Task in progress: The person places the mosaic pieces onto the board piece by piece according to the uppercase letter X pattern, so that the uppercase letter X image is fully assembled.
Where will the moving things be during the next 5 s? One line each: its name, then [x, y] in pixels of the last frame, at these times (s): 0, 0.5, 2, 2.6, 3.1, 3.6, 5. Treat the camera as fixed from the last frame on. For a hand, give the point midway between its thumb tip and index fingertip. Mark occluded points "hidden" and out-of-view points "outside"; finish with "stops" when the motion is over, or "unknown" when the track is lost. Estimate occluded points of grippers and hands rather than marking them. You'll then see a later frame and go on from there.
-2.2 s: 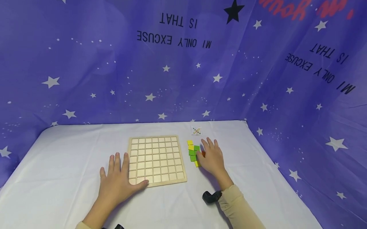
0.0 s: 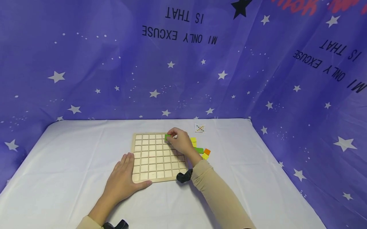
green square tile: [167, 137] [147, 139] [146, 142] stops
green square tile: [200, 150] [200, 150] [200, 150] [200, 151] [200, 151] [201, 150] [151, 146]
right hand: [165, 137] [145, 138] [147, 142] [186, 141] [200, 148] [200, 150] [150, 145]

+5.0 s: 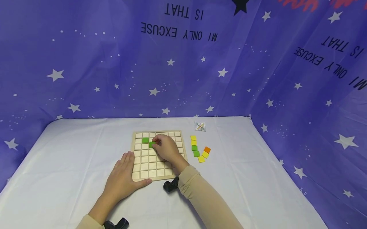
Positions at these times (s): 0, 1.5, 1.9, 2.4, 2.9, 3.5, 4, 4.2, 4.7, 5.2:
orange square tile: [207, 149] [207, 149] [207, 149] [207, 149] [206, 147] [169, 148] [159, 151] stops
right hand: [150, 144] [180, 146] [205, 146] [208, 149] [207, 146] [169, 146] [159, 149] [158, 150] [162, 152] [193, 147]

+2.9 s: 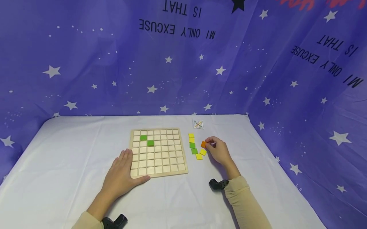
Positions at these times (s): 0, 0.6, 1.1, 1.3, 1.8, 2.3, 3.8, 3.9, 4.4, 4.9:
orange square tile: [204, 144] [167, 146] [157, 148] stops
green square tile: [192, 145] [192, 145] [192, 145] [192, 145] [192, 145] [192, 144] [165, 152] stops
right hand: [204, 144] [167, 144] [157, 146] [156, 147] [160, 150] [190, 144] [163, 152] [162, 153] [163, 154] [169, 155]

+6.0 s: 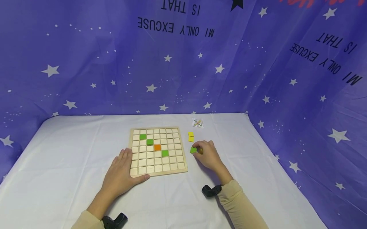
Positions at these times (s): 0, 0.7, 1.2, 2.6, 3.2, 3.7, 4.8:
green square tile: [193, 150] [173, 155] [172, 159] stops
yellow square tile: [191, 134] [191, 134] [191, 134] [190, 133] [188, 133] [184, 130] [169, 135]
right hand: [192, 151] [173, 155] [171, 158] [189, 135] [188, 133] [182, 131] [168, 135]

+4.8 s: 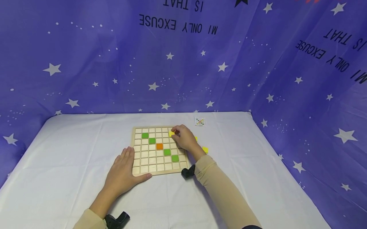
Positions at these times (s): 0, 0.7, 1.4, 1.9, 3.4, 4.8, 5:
yellow square tile: [196, 138] [196, 138] [195, 138] [190, 139] [165, 140] stops
right hand: [170, 134] [182, 136] [193, 139] [187, 139] [163, 141] [204, 150] [204, 150]

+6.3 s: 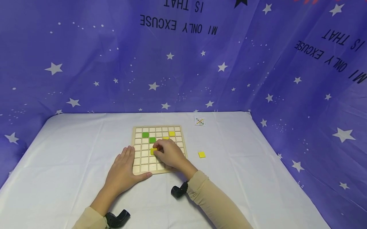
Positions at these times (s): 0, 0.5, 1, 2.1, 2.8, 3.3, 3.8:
yellow square tile: [202, 155] [202, 155] [202, 155] [201, 154] [199, 152] [170, 151] [145, 158]
right hand: [151, 151] [151, 153] [151, 155] [200, 152] [199, 153] [168, 152] [143, 159]

